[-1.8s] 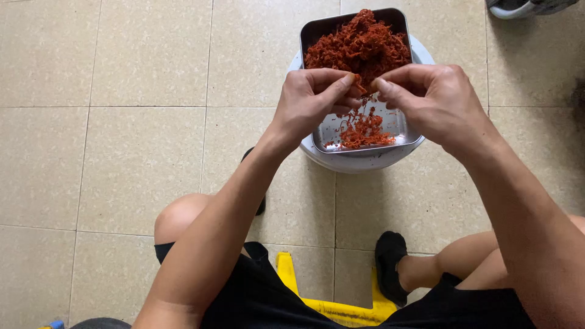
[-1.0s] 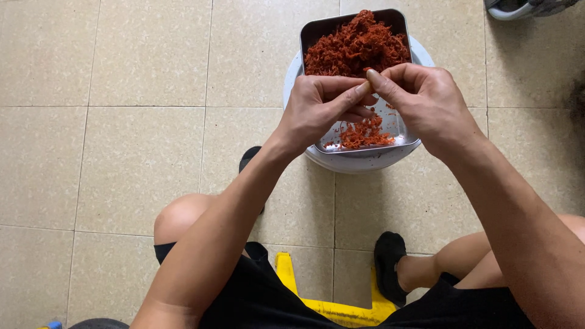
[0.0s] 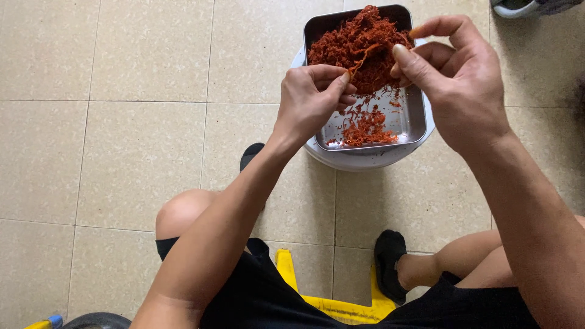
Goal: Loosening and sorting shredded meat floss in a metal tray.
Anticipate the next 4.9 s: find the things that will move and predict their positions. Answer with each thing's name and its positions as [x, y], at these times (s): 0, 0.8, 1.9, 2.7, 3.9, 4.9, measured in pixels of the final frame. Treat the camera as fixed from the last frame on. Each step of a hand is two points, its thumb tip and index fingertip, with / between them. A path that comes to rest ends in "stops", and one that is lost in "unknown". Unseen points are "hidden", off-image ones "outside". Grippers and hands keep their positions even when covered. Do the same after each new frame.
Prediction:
small tuft of red meat floss: [364, 60] [366, 79] [371, 82] [368, 80] [366, 102] hidden
left hand: [343, 75]/[348, 73] [357, 80]/[365, 81] [361, 84]/[371, 82] [356, 83]/[362, 83] [360, 107]/[351, 109] [322, 57]/[355, 78]
right hand: [404, 53]/[412, 38] [376, 72]/[370, 79] [371, 77]/[374, 83] [385, 89]/[381, 79] [381, 109]/[377, 99] [349, 120]/[349, 84]

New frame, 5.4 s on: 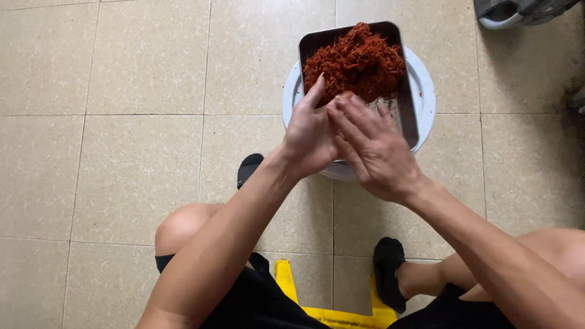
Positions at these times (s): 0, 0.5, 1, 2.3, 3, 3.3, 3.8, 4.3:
handful of red meat floss: hidden hidden hidden [334, 84] [337, 80] [337, 75] [370, 64] [351, 110]
left hand: [318, 81]/[356, 93] [307, 87]/[355, 111] [328, 126]/[337, 110] [316, 103]/[312, 79] [315, 78]/[328, 59] [313, 80]/[326, 58] [321, 81]/[327, 45] [342, 79]/[368, 80]
right hand: [342, 143]/[332, 108] [365, 113]/[358, 93] [375, 123]/[369, 110] [337, 100]/[336, 73] [336, 92]/[337, 66] [349, 83]/[350, 69] [386, 58]/[383, 53] [349, 103]/[348, 88]

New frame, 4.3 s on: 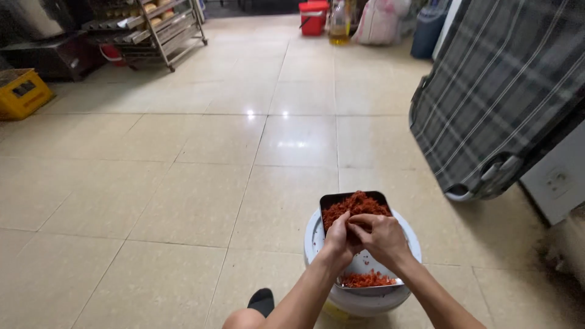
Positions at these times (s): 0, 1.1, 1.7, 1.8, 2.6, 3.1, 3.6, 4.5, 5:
handful of red meat floss: [353, 233] [349, 229] [339, 234] [339, 238] [345, 233] [344, 234] [347, 239] [337, 243] [339, 249]
left hand: [346, 211]/[364, 214] [344, 218]/[350, 228] [336, 218]/[347, 226] [339, 224]/[347, 225] [343, 225]/[349, 223] [348, 227]/[354, 223] [352, 231]/[359, 232] [353, 238]/[357, 246] [356, 249]/[357, 251]
right hand: [352, 227]/[351, 217] [367, 216]/[359, 220] [359, 230]/[358, 229] [357, 235]/[361, 233] [362, 221]/[361, 223] [363, 226]/[368, 228] [362, 228]/[364, 229] [371, 252]/[367, 241] [378, 262]/[382, 259]

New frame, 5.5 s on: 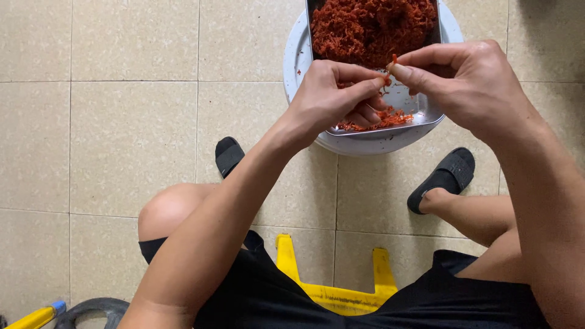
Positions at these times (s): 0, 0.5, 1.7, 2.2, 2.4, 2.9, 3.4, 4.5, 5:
handful of red meat floss: [356, 86] [351, 82] [350, 78] [347, 77] [346, 81] [342, 90] [346, 96] [352, 102] [350, 102]
left hand: [377, 79]/[387, 80] [374, 70]/[384, 67] [367, 69]/[377, 65] [361, 66]/[370, 69] [368, 72]/[378, 70] [358, 83]/[362, 85] [353, 52]/[375, 76] [372, 80]/[383, 77] [371, 76]/[383, 74]
right hand: [399, 74]/[398, 64] [395, 66]/[397, 66] [389, 66]/[385, 59] [401, 55]/[394, 58] [379, 66]/[383, 64] [395, 85]/[391, 72] [379, 86]/[382, 79] [390, 65]/[392, 62] [389, 61]/[390, 62]

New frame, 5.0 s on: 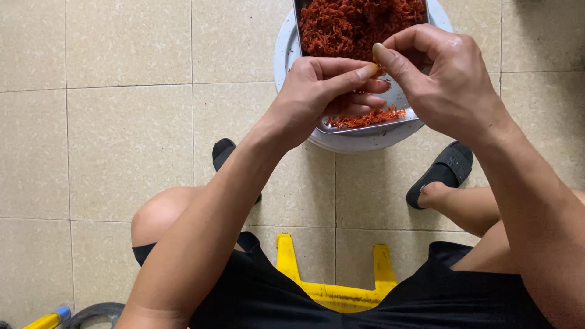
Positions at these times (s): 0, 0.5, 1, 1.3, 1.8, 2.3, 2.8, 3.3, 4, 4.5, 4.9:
handful of red meat floss: [343, 98] [335, 85] [334, 80] [336, 78] [344, 78] [332, 83] [330, 89] [336, 84] [347, 67] [349, 64] [343, 64]
left hand: [363, 71]/[377, 68] [360, 66]/[373, 60] [357, 59]/[369, 57] [352, 56]/[363, 49] [362, 63]/[368, 54] [346, 60]/[356, 67] [332, 34]/[353, 49] [325, 23]/[350, 22] [342, 49]/[358, 44] [360, 69]/[369, 63] [359, 67]/[364, 65]
right hand: [381, 55]/[383, 56] [377, 58]/[379, 57] [374, 56]/[375, 61] [392, 39]/[384, 49] [372, 54]/[370, 62] [383, 90]/[380, 79] [374, 73]/[374, 62] [352, 89]/[352, 69] [397, 35]/[388, 43] [381, 51]/[383, 48] [372, 59]/[375, 49]

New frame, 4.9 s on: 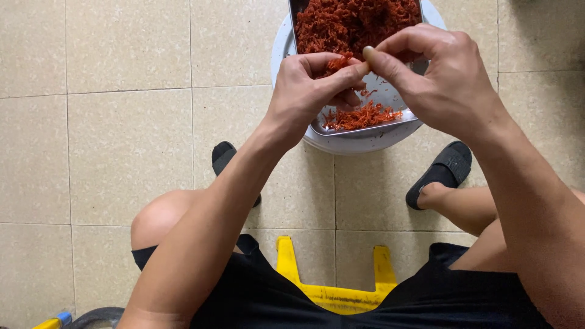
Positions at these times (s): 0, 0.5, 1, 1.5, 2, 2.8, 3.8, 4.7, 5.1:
handful of red meat floss: [341, 68] [342, 67] [350, 67] [348, 70] [345, 66] [334, 69] [347, 80] [343, 62] [336, 68]
left hand: [356, 70]/[362, 69] [357, 70]/[360, 67] [342, 54]/[350, 67] [356, 67]/[366, 64] [353, 64]/[360, 59] [349, 61]/[355, 62] [357, 71]/[367, 71] [350, 62]/[358, 44] [360, 68]/[362, 36]
right hand: [369, 62]/[372, 53] [375, 55]/[382, 50] [395, 36]/[385, 47] [372, 51]/[374, 46] [376, 52]/[378, 57] [404, 26]/[398, 37] [372, 65]/[379, 60] [383, 54]/[386, 53] [373, 62]/[378, 59]

